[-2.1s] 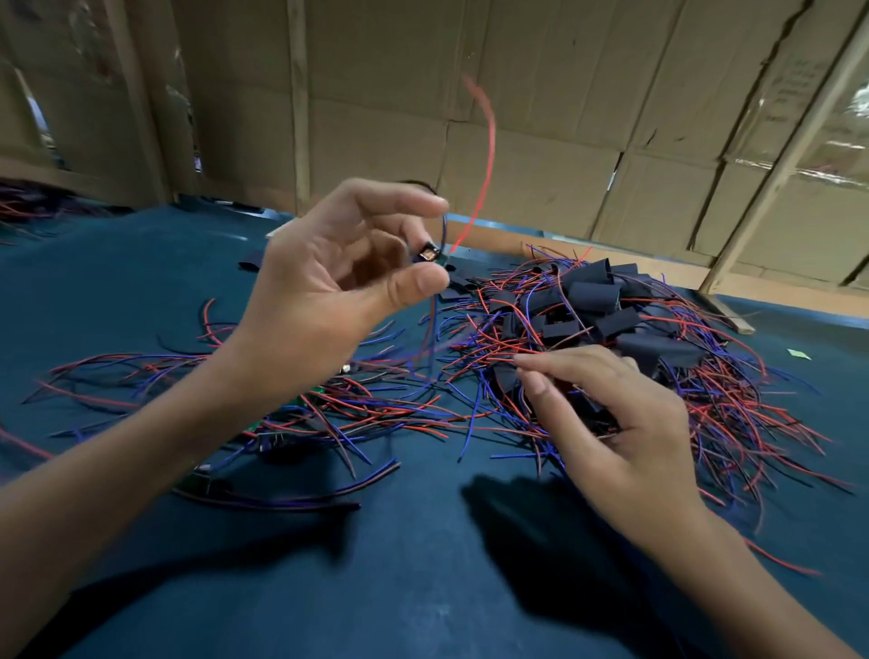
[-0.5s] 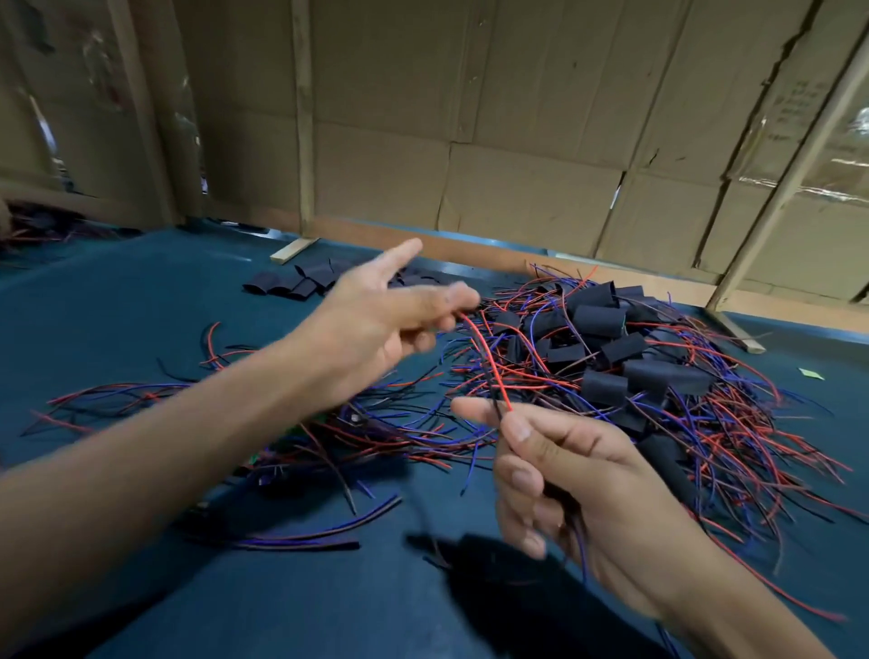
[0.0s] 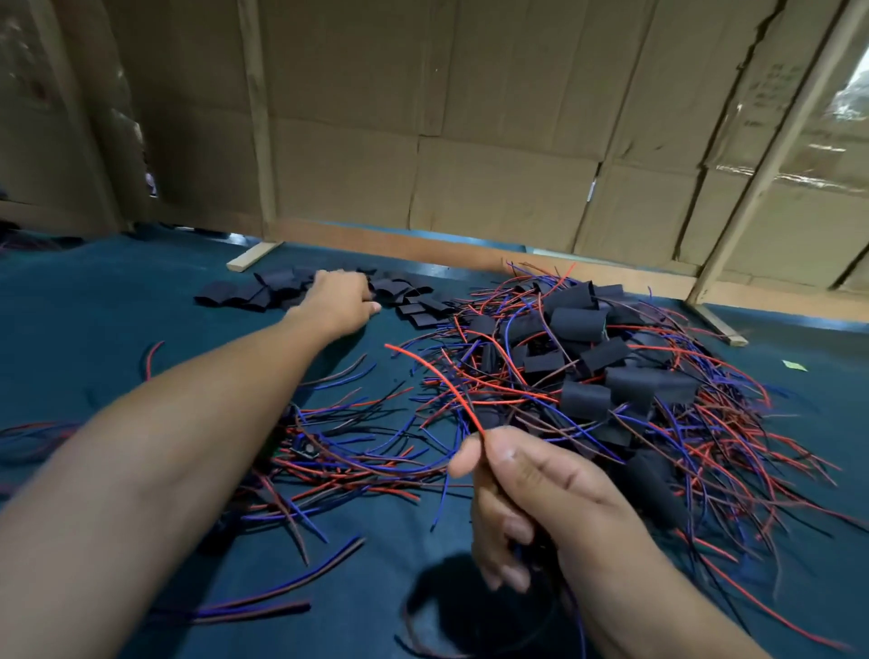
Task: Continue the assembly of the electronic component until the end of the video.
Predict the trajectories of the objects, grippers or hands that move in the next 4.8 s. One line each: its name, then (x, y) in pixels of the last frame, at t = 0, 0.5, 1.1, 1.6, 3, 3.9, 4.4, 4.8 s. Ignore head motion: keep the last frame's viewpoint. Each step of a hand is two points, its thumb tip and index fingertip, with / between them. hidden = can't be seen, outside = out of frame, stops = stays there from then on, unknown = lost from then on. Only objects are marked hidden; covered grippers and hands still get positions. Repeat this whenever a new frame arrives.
small green circuit board with wires: (540, 546) (556, 560) (523, 485) (505, 481) (455, 484) (467, 434) (612, 339) (594, 382)
black heat-shrink sleeve: hidden hidden (392, 371) (401, 368) (397, 385) (451, 421) (604, 338) (594, 382)
left hand: (379, 305)/(360, 309) (411, 301)/(390, 272) (375, 366)/(406, 370) (393, 376)/(407, 359) (401, 408)/(400, 385) (453, 462)/(449, 412) (302, 396)/(305, 388) (307, 378)/(313, 373)
right hand: (489, 445)/(445, 470) (486, 453)/(448, 440) (513, 441)/(473, 448) (485, 456)/(458, 460) (442, 522)/(439, 467) (487, 476)/(464, 428) (661, 352)/(662, 344) (651, 374)/(642, 342)

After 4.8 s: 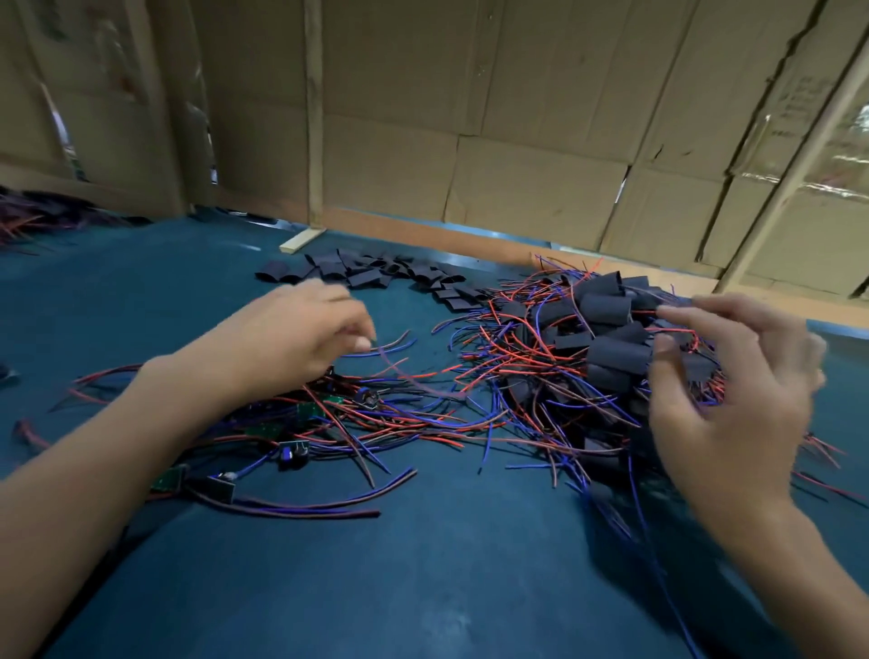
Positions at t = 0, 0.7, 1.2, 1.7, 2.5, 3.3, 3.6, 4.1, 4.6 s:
small green circuit board with wires: (326, 376) (516, 408) (523, 477) (511, 467) (561, 458) (573, 461) (579, 462) (542, 503) (537, 382)
black heat-shrink sleeve: hidden hidden hidden hidden (456, 355) (459, 357) (470, 382) (466, 378) (462, 374)
left hand: (369, 339)/(372, 336) (546, 418)/(497, 402) (440, 264)/(430, 262) (447, 309)/(444, 291) (454, 369)/(478, 338) (453, 371)/(484, 340) (461, 396)/(498, 357) (482, 411)/(509, 417) (458, 383)/(475, 351)
right hand: (671, 342)/(665, 315) (536, 385)/(502, 389) (505, 389)/(447, 416) (486, 403)/(446, 427) (540, 380)/(509, 401) (527, 396)/(525, 429) (538, 386)/(531, 414) (519, 490)/(508, 370) (530, 403)/(511, 373)

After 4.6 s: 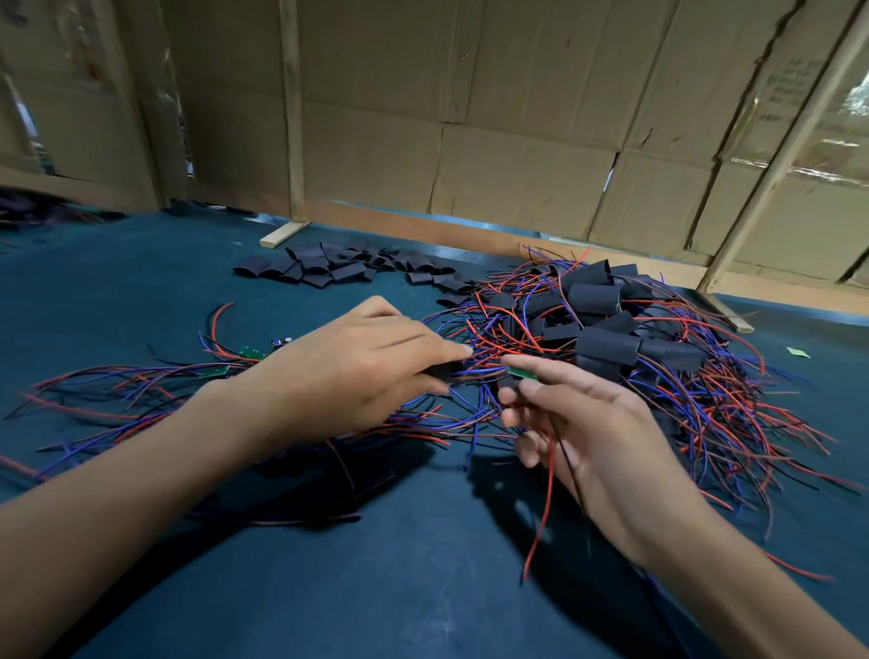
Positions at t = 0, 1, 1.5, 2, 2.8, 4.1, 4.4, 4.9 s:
small green circuit board with wires: (523, 376) (488, 403) (471, 416) (517, 374) (518, 372) (568, 345) (642, 332) (593, 340)
black heat-shrink sleeve: (445, 370) hidden hidden (491, 392) (490, 378) (555, 342) (639, 332) (593, 340)
small green circuit board with wires: (282, 345) (282, 345) (282, 345) (282, 345) (282, 345) (282, 345) (297, 292) (324, 190)
small green circuit board with wires: (250, 353) (250, 353) (250, 353) (250, 353) (250, 353) (250, 353) (268, 327) (300, 280)
left hand: (442, 379)/(459, 345) (469, 407)/(535, 333) (461, 415)/(485, 337) (483, 428)/(531, 326) (482, 396)/(507, 353) (475, 373)/(487, 309) (293, 339)/(287, 339) (325, 165)/(334, 177)
right hand: (516, 398)/(497, 368) (478, 420)/(446, 428) (474, 449)/(457, 378) (512, 385)/(518, 353) (528, 391)/(517, 383) (570, 354)/(581, 349) (648, 346)/(657, 348) (726, 318)/(736, 305)

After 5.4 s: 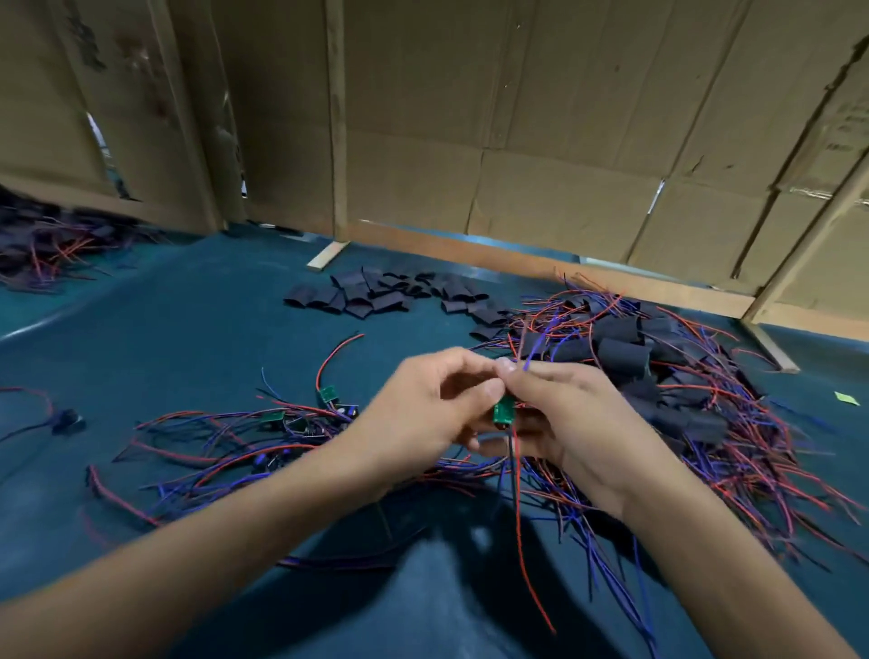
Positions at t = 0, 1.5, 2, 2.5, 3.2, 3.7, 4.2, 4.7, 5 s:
small green circuit board with wires: (504, 409) (623, 369) (608, 369) (612, 369) (535, 391) (508, 372) (500, 355) (499, 362) (506, 372)
black heat-shrink sleeve: hidden (483, 370) (475, 348) (470, 345) (462, 358) (484, 374) (477, 362) (483, 364) (493, 374)
left hand: (495, 389)/(509, 387) (480, 390)/(481, 359) (484, 372)/(476, 331) (477, 370)/(471, 325) (453, 358)/(456, 345) (470, 379)/(473, 349) (465, 372)/(466, 337) (476, 378)/(485, 326) (482, 382)/(496, 337)
right hand: (495, 364)/(470, 395) (556, 338)/(565, 362) (548, 335)/(550, 350) (569, 321)/(560, 337) (499, 395)/(501, 351) (499, 374)/(506, 376) (508, 360)/(503, 354) (509, 366)/(520, 356) (511, 380)/(511, 378)

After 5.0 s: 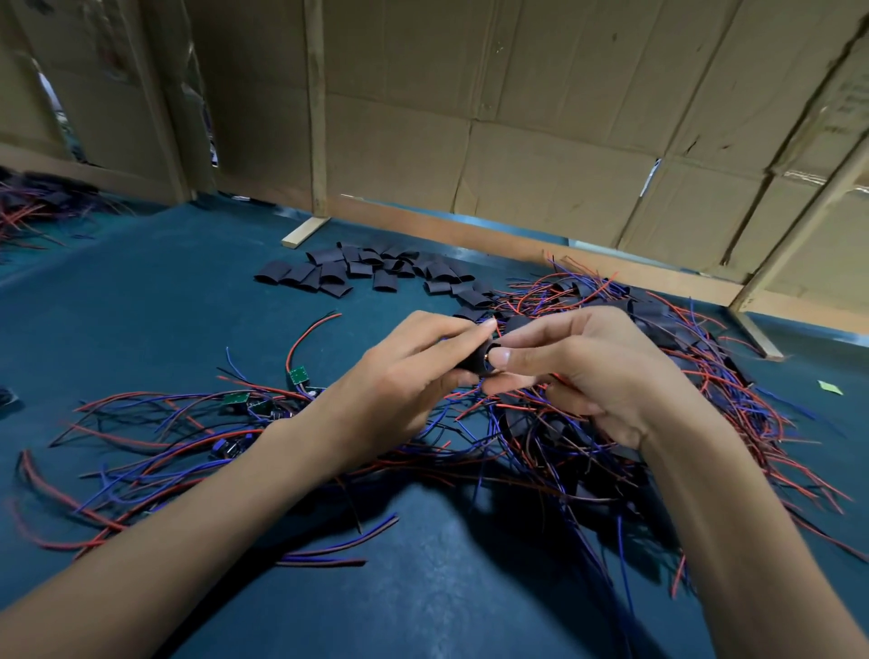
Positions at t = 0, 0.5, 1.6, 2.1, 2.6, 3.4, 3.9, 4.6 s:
small green circuit board with wires: (489, 353) (490, 347) (503, 387) (490, 375) (482, 376) (565, 388) stops
black heat-shrink sleeve: (475, 356) (471, 356) (482, 395) (474, 385) (474, 378) (565, 388) stops
small green circuit board with wires: (299, 375) (299, 375) (299, 375) (299, 375) (299, 375) (350, 270) (541, 357) (633, 338)
left hand: (463, 364)/(479, 315) (480, 367)/(485, 307) (519, 426)/(539, 355) (513, 397)/(488, 382) (459, 349)/(485, 302) (347, 235)/(358, 233) (448, 221)/(454, 236) (340, 301)/(349, 287)
right hand: (494, 362)/(494, 359) (496, 343)/(503, 354) (515, 397)/(531, 383) (513, 383)/(523, 380) (488, 386)/(494, 374) (547, 292)/(544, 310) (494, 340)/(473, 345) (557, 298)/(533, 318)

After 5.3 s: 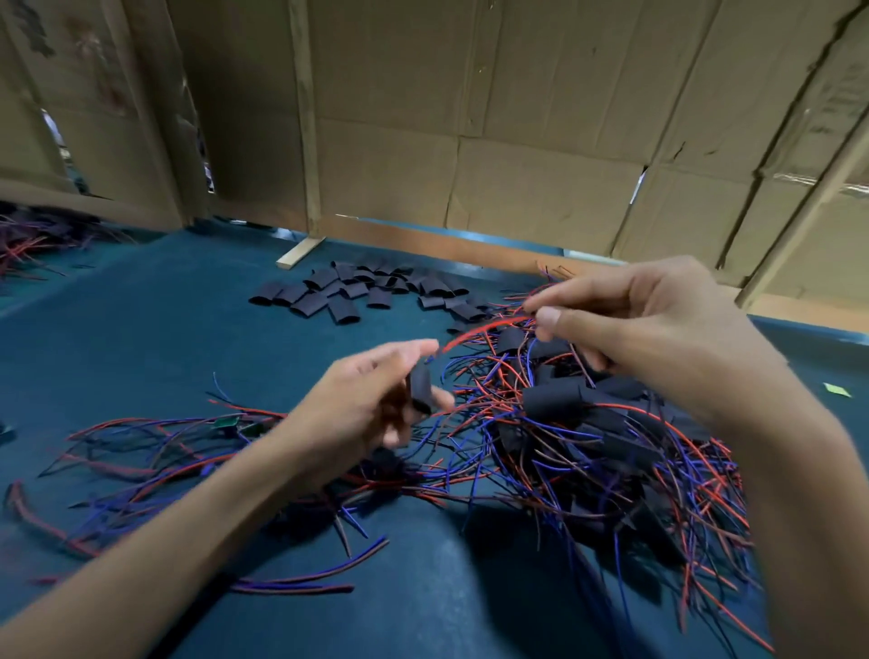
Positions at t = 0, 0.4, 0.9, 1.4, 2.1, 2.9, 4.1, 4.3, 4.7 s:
small green circuit board with wires: (597, 347) (572, 349) (520, 366) (459, 382) (395, 381) (391, 396) hidden hidden hidden
black heat-shrink sleeve: (420, 387) (420, 391) (412, 388) (372, 366) (394, 384) (396, 400) hidden hidden hidden
left hand: (419, 348)/(447, 357) (414, 371)/(446, 368) (430, 412)/(414, 343) (392, 367)/(393, 347) (393, 396)/(401, 346) (405, 410)/(415, 353) unknown
right hand: (540, 317)/(527, 317) (523, 311)/(523, 319) (483, 350)/(482, 351) (425, 390)/(424, 360) (425, 384)/(427, 381) (431, 396)/(418, 398) unknown

